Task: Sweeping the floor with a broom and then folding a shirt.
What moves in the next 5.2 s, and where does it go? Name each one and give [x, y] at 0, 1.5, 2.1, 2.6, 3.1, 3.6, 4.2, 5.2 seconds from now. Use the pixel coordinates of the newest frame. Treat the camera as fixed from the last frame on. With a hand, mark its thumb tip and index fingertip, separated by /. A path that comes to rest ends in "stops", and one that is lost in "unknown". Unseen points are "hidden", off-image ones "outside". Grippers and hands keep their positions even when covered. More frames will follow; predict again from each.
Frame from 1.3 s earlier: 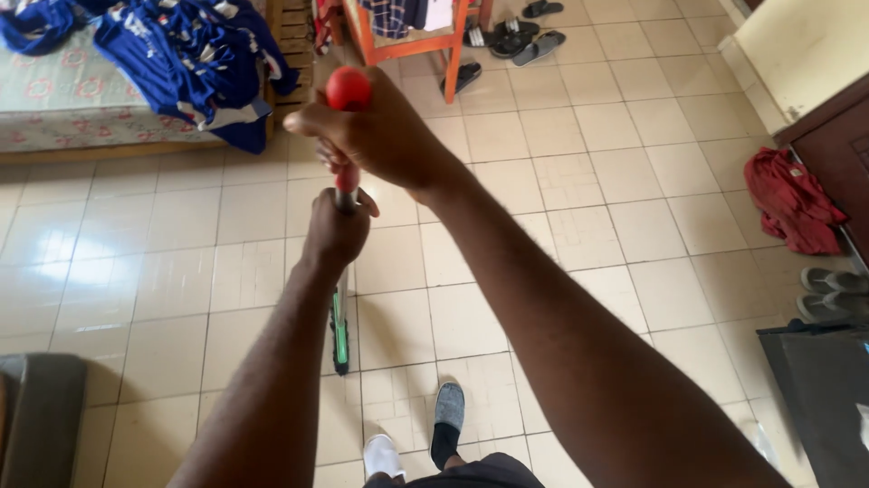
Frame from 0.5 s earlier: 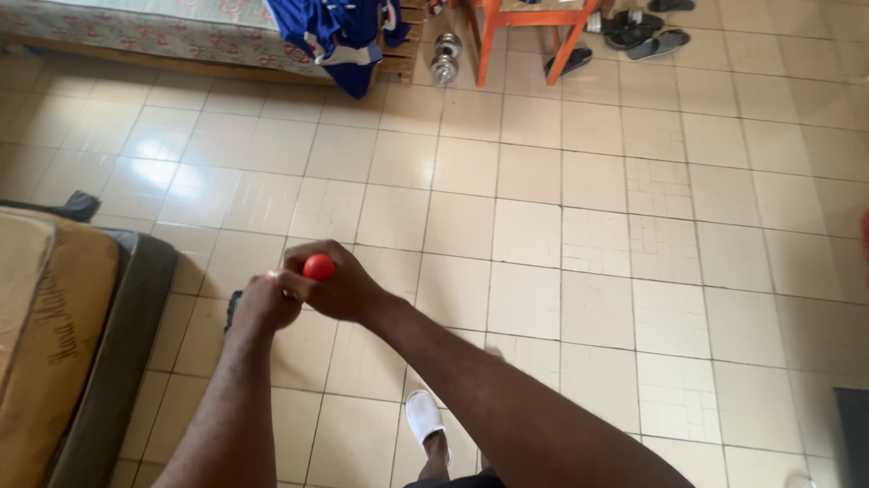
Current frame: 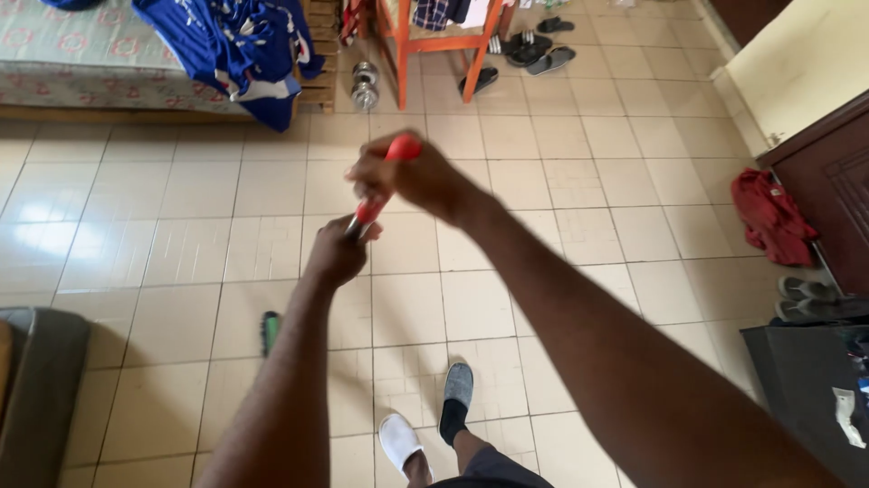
broom with red grip and green head: [353, 232] [503, 160] [543, 86] [435, 110] outside outside [538, 35] [545, 73]
left hand: [363, 232]/[376, 231] [482, 178]/[489, 175] [508, 116]/[518, 120] [415, 135]/[414, 135] [519, 33]/[532, 31] [465, 33]/[470, 41] [517, 70]/[523, 65] [509, 108]/[512, 112]
right hand: [349, 171]/[365, 190] [542, 98]/[554, 119] outside/[593, 25] [473, 37]/[478, 65] outside outside outside [588, 16]/[601, 29]

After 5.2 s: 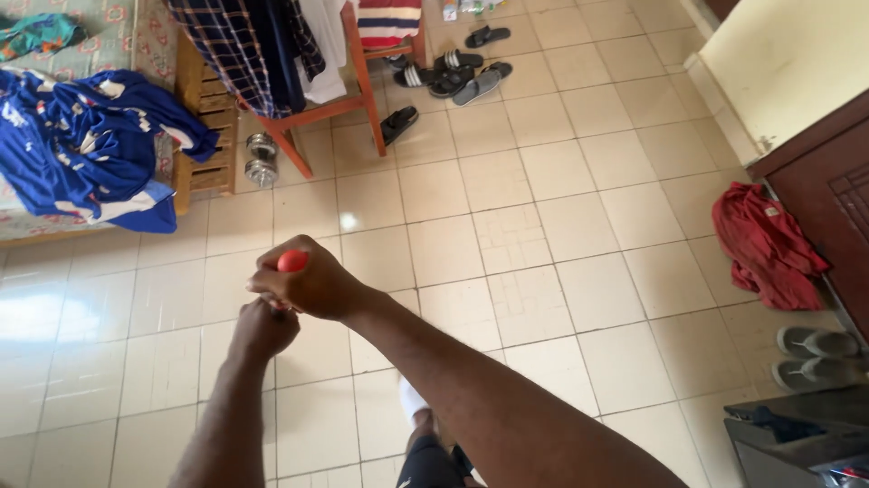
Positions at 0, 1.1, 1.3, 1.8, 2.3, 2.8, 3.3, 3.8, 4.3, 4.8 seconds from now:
broom with red grip and green head: [278, 304] [372, 96] [339, 127] [432, 110] [518, 20] [386, 79] [365, 75] outside [328, 64] [377, 99]
left hand: [285, 310]/[299, 307] [379, 125]/[394, 125] [348, 142]/[345, 133] [436, 132]/[426, 131] [499, 57]/[505, 56] [376, 94]/[370, 85] [368, 105]/[363, 106] [396, 33]/[401, 37] [329, 92]/[330, 91] [372, 131]/[373, 131]
right hand: [250, 285]/[278, 300] outside/[369, 4] [324, 47]/[341, 73] [453, 38]/[462, 61] outside [389, 19]/[402, 43] [369, 13]/[377, 33] outside outside/[335, 20] [385, 35]/[399, 55]

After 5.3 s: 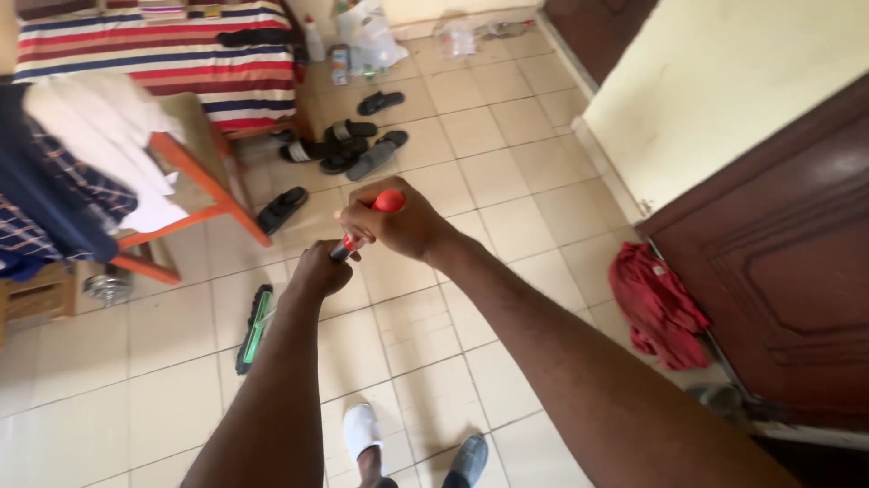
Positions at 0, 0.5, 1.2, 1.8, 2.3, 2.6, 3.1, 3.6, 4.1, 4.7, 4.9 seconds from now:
broom with red grip and green head: [338, 252] [445, 213] [403, 186] [391, 73] [358, 142] [433, 117] [536, 35] [439, 101] [339, 262] [404, 157] [391, 157]
left hand: [340, 266]/[356, 258] [431, 221]/[431, 225] [395, 211]/[407, 211] [391, 113]/[403, 112] [361, 177]/[341, 156] [417, 154]/[418, 147] [507, 81]/[512, 76] [409, 141]/[414, 133] [331, 282]/[317, 285] [412, 164]/[412, 169] [394, 162]/[398, 178]
right hand: [341, 210]/[369, 231] [462, 149]/[485, 174] [440, 99]/[448, 131] outside [371, 69]/[387, 87] [463, 38]/[468, 60] outside outside/[491, 19] [356, 230]/[385, 237] [374, 53]/[404, 74] [348, 39]/[389, 63]

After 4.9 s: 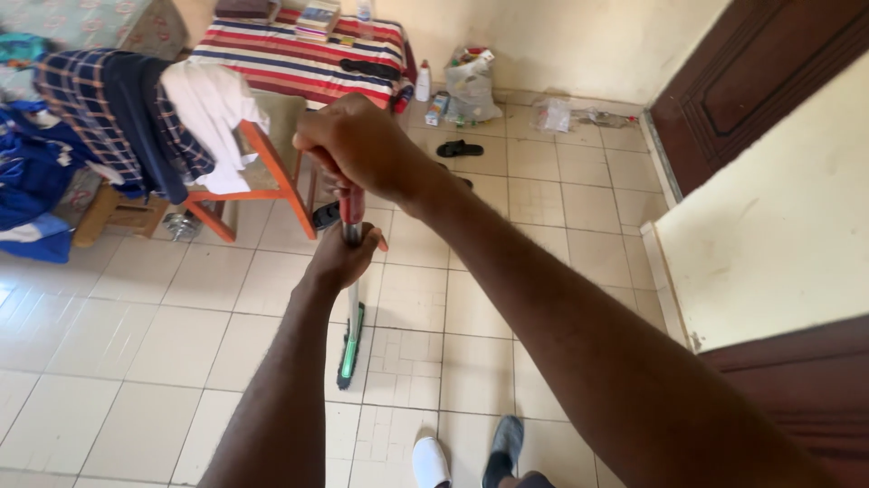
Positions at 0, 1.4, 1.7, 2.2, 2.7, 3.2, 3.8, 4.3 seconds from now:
broom with red grip and green head: [352, 236] [479, 311] [499, 343] [474, 388] [471, 383] [182, 473] [229, 465] [423, 419]
left hand: [378, 234]/[381, 248] [475, 305]/[478, 315] [473, 331]/[478, 330] [455, 369]/[437, 371] [461, 344]/[459, 363] [217, 436]/[211, 422] [279, 437]/[261, 437] [438, 400]/[435, 395]
right hand: [302, 140]/[334, 168] [502, 273]/[530, 289] [530, 311]/[552, 331] [527, 408]/[557, 422] [479, 374]/[495, 388] outside outside [441, 424]/[469, 438]

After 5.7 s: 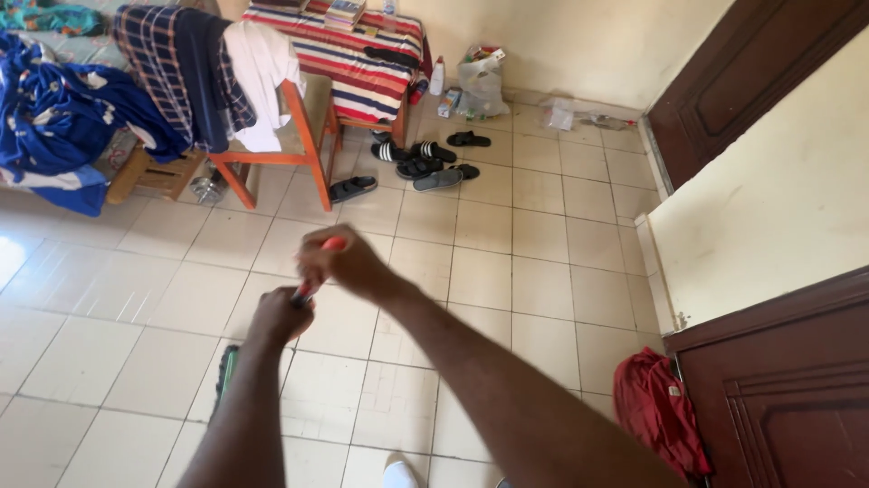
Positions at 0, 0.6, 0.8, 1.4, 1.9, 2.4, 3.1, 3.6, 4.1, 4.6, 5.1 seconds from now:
broom with red grip and green head: [299, 298] [267, 262] [204, 268] [161, 366] [251, 340] [398, 293] [503, 236] [441, 214] [477, 143] [385, 167] [344, 275]
left hand: [309, 302]/[308, 304] [287, 266]/[299, 274] [235, 271]/[250, 273] [199, 373]/[196, 355] [267, 343]/[265, 336] [396, 299]/[383, 304] [474, 248]/[479, 250] [419, 236]/[424, 236] [460, 171]/[474, 174] [369, 196]/[381, 197] [340, 302]/[325, 306]
right hand: [300, 255]/[313, 274] [208, 192]/[245, 217] [107, 209]/[142, 232] [165, 392]/[175, 382] [247, 344]/[269, 343] [432, 273]/[447, 278] [546, 187]/[563, 200] [470, 149]/[484, 166] [497, 56]/[514, 69] [395, 77]/[415, 95] [370, 243]/[393, 252]

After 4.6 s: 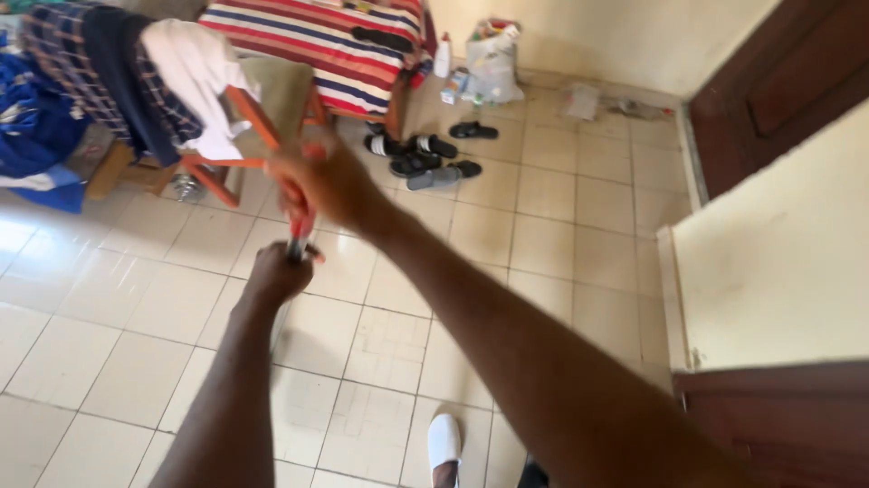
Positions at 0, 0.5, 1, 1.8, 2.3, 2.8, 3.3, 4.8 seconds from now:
broom with red grip and green head: [296, 249] [252, 373] [461, 312] [528, 300] [385, 303] [440, 251] [412, 235] [849, 200]
left hand: [300, 262]/[317, 259] [271, 375]/[257, 375] [447, 313]/[446, 310] [485, 301]/[487, 298] [371, 312]/[378, 306] [430, 267]/[440, 266] [409, 247]/[417, 248] [583, 228]/[571, 219]
right hand: [271, 168]/[299, 192] [240, 384]/[271, 394] [496, 271]/[527, 289] [599, 266]/[607, 295] [399, 273]/[418, 294] [457, 190]/[480, 210] [404, 202]/[412, 198] outside

